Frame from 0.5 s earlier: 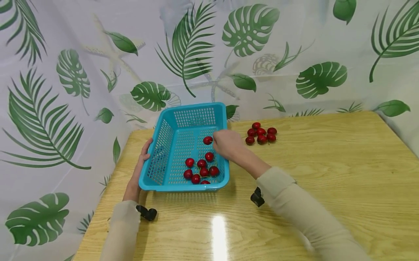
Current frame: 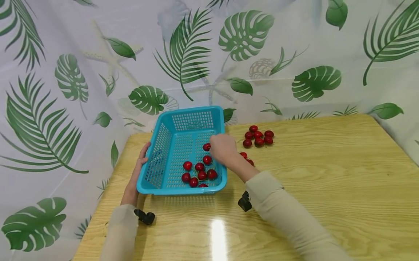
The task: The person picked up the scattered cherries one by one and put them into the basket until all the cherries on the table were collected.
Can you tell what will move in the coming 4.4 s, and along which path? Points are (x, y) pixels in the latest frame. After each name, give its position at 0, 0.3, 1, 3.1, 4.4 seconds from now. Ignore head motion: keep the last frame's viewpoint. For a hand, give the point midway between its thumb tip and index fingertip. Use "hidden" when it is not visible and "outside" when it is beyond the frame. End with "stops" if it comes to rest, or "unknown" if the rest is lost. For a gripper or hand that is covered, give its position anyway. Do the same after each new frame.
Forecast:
red cherry: (207, 147) (207, 148) hidden (214, 154) (214, 154)
right hand: (221, 147) (220, 147) (219, 149) (242, 150) (251, 160)

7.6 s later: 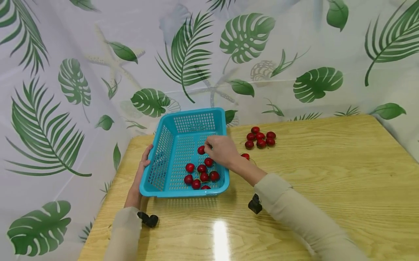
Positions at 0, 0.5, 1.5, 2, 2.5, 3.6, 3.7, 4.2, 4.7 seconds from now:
red cherry: (202, 150) (202, 158) stops
right hand: (213, 146) (213, 152) (217, 159) (210, 155) (221, 138) (243, 163) (241, 165) (244, 169) (247, 162)

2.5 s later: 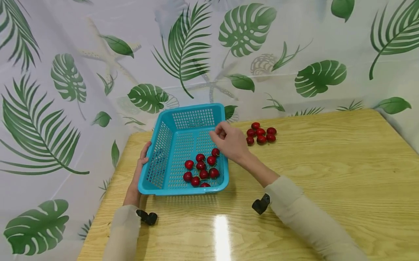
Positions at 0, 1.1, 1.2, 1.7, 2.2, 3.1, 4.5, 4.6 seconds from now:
red cherry: (245, 154) (245, 154) (245, 154) (245, 154) (244, 151) (249, 149) (236, 137) (233, 133)
right hand: (220, 135) (243, 160) (241, 162) (244, 166) (247, 159) (263, 156) (254, 141) (251, 138)

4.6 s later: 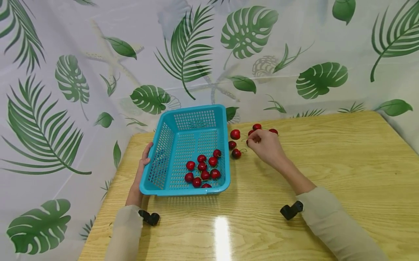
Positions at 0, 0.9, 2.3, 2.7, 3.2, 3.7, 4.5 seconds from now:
red cherry: (235, 134) (207, 135) (206, 150) stops
right hand: (252, 140) (224, 138) (219, 148) (217, 147) (211, 137) (243, 128) (282, 140)

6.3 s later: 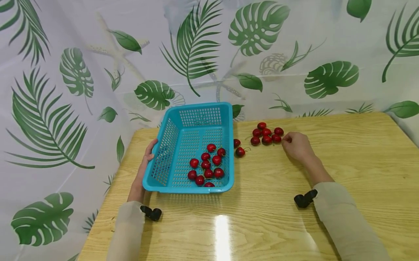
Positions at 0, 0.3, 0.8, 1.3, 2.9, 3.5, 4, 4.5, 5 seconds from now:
red cherry: (278, 131) (280, 131) (285, 137) (272, 129) (196, 144) hidden hidden hidden hidden
right hand: (283, 141) (284, 138) (285, 131) (273, 124) (217, 147) (220, 151) (219, 151) (215, 148) (211, 139)

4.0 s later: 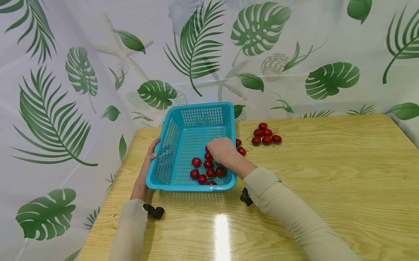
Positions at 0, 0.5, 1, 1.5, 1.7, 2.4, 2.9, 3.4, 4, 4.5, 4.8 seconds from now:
red cherry: (242, 151) (242, 151) (242, 151) (242, 151) (242, 151) (242, 151) (241, 151) (243, 149) (248, 135) (251, 126) (241, 126)
right hand: (221, 151) (217, 147) (212, 138) (255, 129) (256, 139) (254, 147) (254, 148) (257, 147) (261, 136) (256, 128) (247, 127)

